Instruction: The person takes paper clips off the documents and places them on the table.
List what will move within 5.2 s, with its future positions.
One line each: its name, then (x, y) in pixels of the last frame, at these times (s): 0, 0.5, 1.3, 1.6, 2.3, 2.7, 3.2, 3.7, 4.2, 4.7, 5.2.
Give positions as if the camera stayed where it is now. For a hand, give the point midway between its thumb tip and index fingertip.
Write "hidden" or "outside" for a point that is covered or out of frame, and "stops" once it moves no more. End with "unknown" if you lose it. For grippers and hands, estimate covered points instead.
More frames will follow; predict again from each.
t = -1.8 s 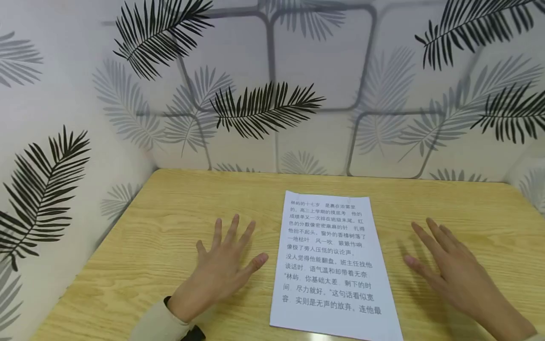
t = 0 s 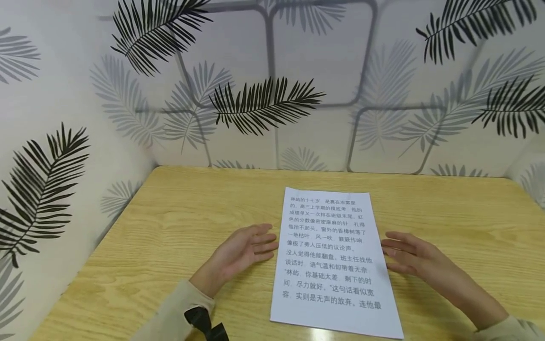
stack of printed white documents: (331, 255) (330, 255) (328, 258) (327, 257) (330, 239) (334, 235) (345, 240) (343, 253) (339, 261) (341, 263) (341, 266)
small white paper clip: (352, 196) (351, 196) (346, 200) (347, 200) (355, 172) (365, 156) (385, 159) (374, 167) (372, 174) (377, 178) (375, 180)
small white paper clip: (297, 192) (297, 193) (292, 196) (295, 188) (293, 163) (294, 150) (305, 151) (288, 172) (287, 179) (289, 181) (290, 184)
left hand: (271, 223) (273, 224) (286, 240) (289, 238) (284, 225) (283, 221) (287, 230) (280, 217) (281, 200) stops
right hand: (379, 235) (379, 235) (379, 236) (380, 236) (378, 226) (379, 218) (390, 204) (384, 213) (383, 221) (408, 177) (369, 173)

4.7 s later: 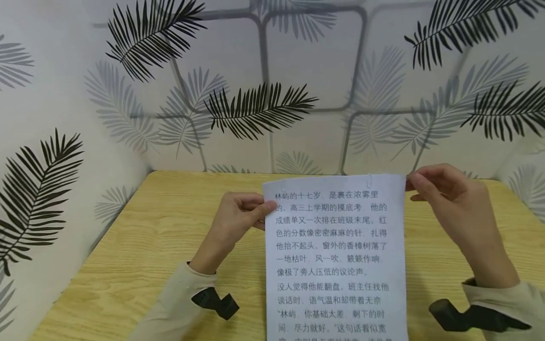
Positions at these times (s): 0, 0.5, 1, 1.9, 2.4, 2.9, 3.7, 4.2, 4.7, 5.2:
small white paper clip: (370, 180) (367, 182) (369, 185) (374, 187) (376, 187) (374, 184) (377, 182) (406, 174) (442, 209) (441, 229)
right hand: (399, 179) (361, 176) (362, 179) (374, 182) (377, 180) (380, 175) (376, 178) (404, 173) (437, 204) (438, 223)

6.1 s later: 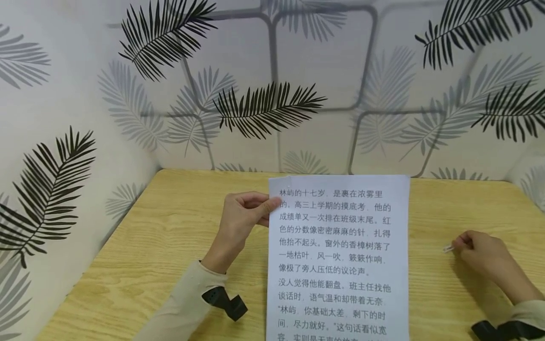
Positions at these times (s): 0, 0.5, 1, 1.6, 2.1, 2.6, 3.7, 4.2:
right hand: (444, 237) (441, 238) (443, 238) (440, 235) (422, 199) (397, 171) (370, 160) (338, 169)

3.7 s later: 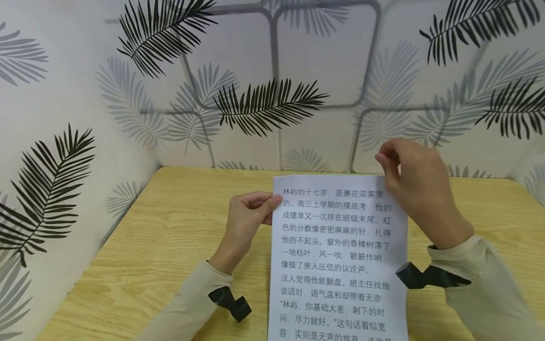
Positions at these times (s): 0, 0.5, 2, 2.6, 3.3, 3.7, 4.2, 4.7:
stack of printed white documents: (339, 261) (340, 263) (344, 268) stops
right hand: (372, 158) (340, 167) (297, 178) (298, 178) (301, 179) stops

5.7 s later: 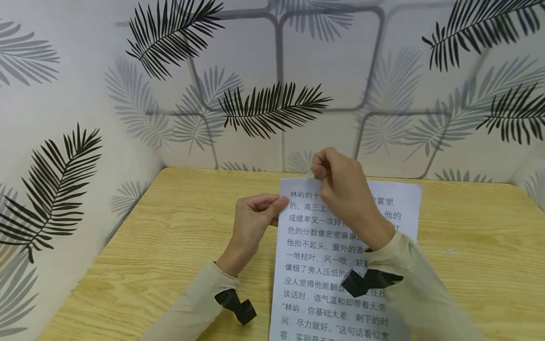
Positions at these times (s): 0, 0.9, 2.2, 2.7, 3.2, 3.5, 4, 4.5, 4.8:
stack of printed white documents: (344, 265) (341, 264) (340, 257) (341, 252) (339, 251) (338, 251) (339, 254) (339, 259) (340, 259)
small white paper clip: (310, 177) (356, 164) (442, 196) (452, 231) (452, 243) (454, 243) (461, 242) (452, 252) hidden
left hand: (288, 198) (287, 197) (284, 190) (285, 183) (286, 182) (283, 182) (286, 185) (289, 188) (290, 188)
right hand: (320, 170) (359, 160) (438, 192) (448, 226) (450, 233) (449, 231) (450, 234) (449, 240) (431, 228)

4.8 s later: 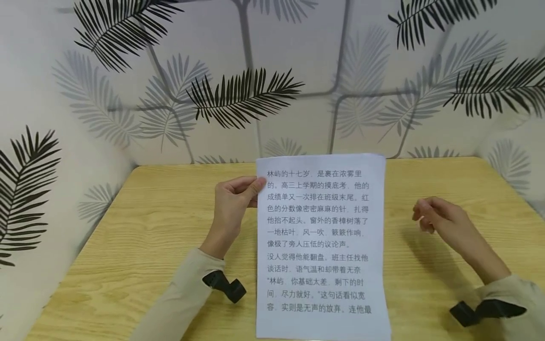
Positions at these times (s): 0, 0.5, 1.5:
stack of printed white documents: (321, 244) (328, 234) (319, 248)
left hand: (268, 179) (270, 175) (272, 215)
right hand: (404, 205) (363, 212) (350, 222)

